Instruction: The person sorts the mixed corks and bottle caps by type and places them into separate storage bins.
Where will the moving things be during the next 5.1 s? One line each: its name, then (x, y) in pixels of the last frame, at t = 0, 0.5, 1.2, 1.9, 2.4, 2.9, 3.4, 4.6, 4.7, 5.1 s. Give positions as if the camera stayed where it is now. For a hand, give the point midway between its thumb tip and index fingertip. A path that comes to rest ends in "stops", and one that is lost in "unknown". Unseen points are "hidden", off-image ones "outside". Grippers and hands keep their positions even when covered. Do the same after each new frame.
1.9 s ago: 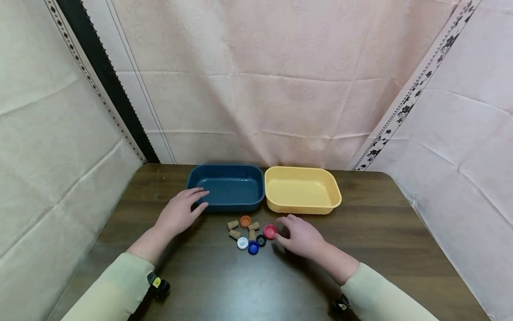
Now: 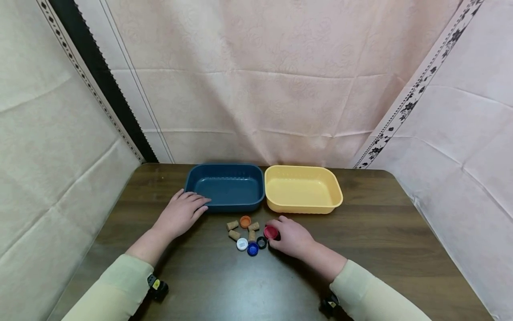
red bottle cap: (271, 233) (273, 230) (271, 218) (266, 208) (254, 194) (242, 183) (230, 177) (221, 180) stops
right hand: (266, 233) (268, 231) (265, 217) (261, 209) (251, 195) (239, 184) (229, 179) (220, 182) stops

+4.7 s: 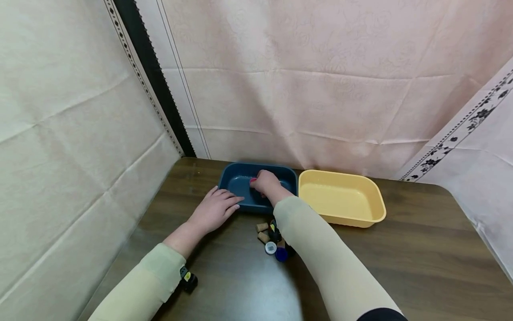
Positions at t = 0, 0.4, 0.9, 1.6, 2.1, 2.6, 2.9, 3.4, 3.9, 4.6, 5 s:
black bottle cap: (292, 251) (292, 251) (292, 251) (292, 251) (292, 251) (292, 251) (292, 251) (294, 250) (294, 249) (299, 243) (300, 238)
right hand: (252, 183) (253, 179) (257, 170) (281, 203) (293, 221) (291, 240) (291, 248) (289, 251) (289, 251) (295, 242) (296, 238)

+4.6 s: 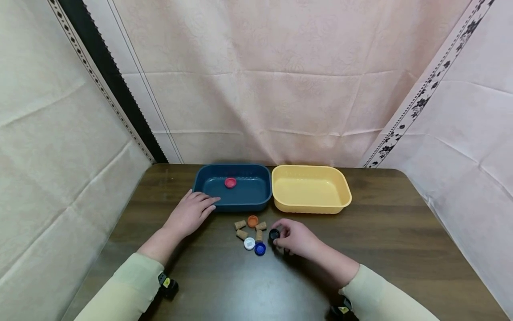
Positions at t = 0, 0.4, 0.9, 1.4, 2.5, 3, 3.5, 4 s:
black bottle cap: (274, 235) (275, 230) (270, 219) (265, 202) (244, 181) stops
right hand: (271, 235) (271, 231) (267, 220) (261, 202) (238, 178) (239, 180) stops

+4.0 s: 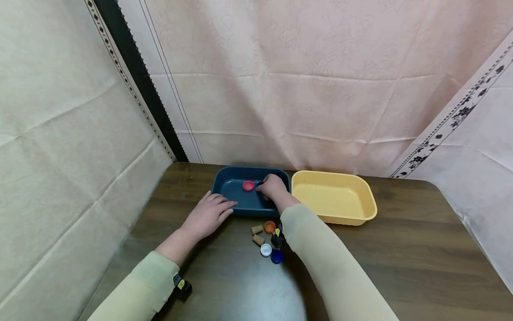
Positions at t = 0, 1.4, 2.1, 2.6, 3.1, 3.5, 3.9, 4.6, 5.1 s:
right hand: (258, 186) (263, 194) (276, 233) (277, 246) (277, 257) (276, 259) stops

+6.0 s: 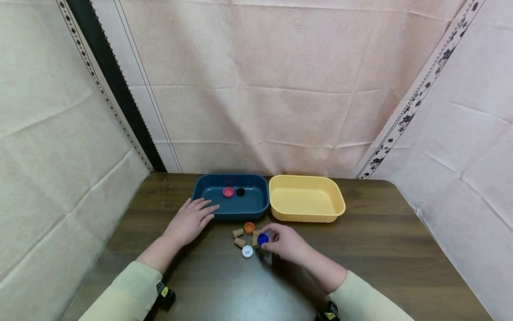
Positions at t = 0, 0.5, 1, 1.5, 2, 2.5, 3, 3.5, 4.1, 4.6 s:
blue bottle cap: (263, 240) (264, 227) (256, 214) (240, 196) (230, 193) (229, 198) stops
right hand: (259, 240) (259, 227) (253, 215) (238, 197) (227, 192) (227, 199) (227, 203) (227, 202) (230, 191) (241, 195)

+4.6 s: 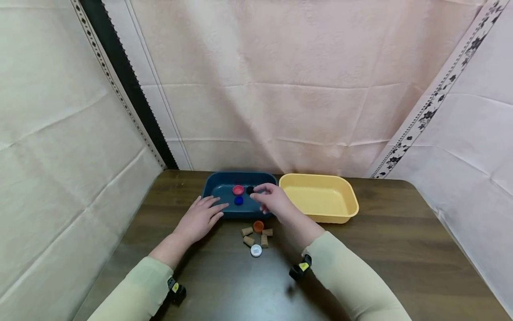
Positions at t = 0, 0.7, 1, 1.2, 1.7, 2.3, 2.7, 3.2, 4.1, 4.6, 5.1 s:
tan cork: (268, 232) (268, 232) (268, 232) (268, 232) (268, 232) (268, 232) (268, 231) (267, 232) (269, 229) (274, 227) (283, 228)
right hand: (250, 193) (271, 227) (275, 229) (276, 229) (273, 228) (268, 229) (265, 230) (265, 232) (267, 231) (272, 230) (281, 230)

